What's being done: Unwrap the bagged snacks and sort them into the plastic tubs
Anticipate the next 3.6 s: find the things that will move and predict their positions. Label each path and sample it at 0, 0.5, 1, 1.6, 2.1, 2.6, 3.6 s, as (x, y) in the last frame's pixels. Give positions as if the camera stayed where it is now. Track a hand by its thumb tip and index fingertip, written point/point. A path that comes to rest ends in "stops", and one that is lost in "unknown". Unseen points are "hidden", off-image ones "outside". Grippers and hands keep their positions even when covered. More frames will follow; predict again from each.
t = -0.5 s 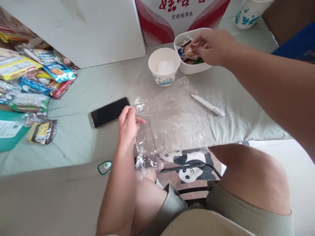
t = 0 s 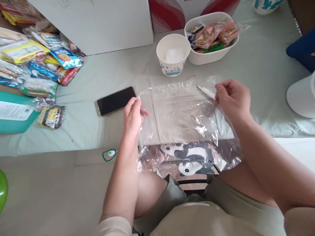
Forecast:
clear plastic wrapper bag: (186, 126) (188, 132) (189, 130) (170, 98) (177, 100) (187, 107) (170, 105)
left hand: (146, 98)/(142, 107) (172, 114)/(170, 90) (184, 123)/(182, 94) (160, 89)/(158, 98) (134, 85)/(142, 111) (145, 110)/(142, 104) (141, 99)/(138, 93)
right hand: (212, 86)/(212, 90) (208, 96)/(204, 102) (216, 96)/(204, 100) (193, 109)/(196, 98) (218, 90)/(221, 82) unknown

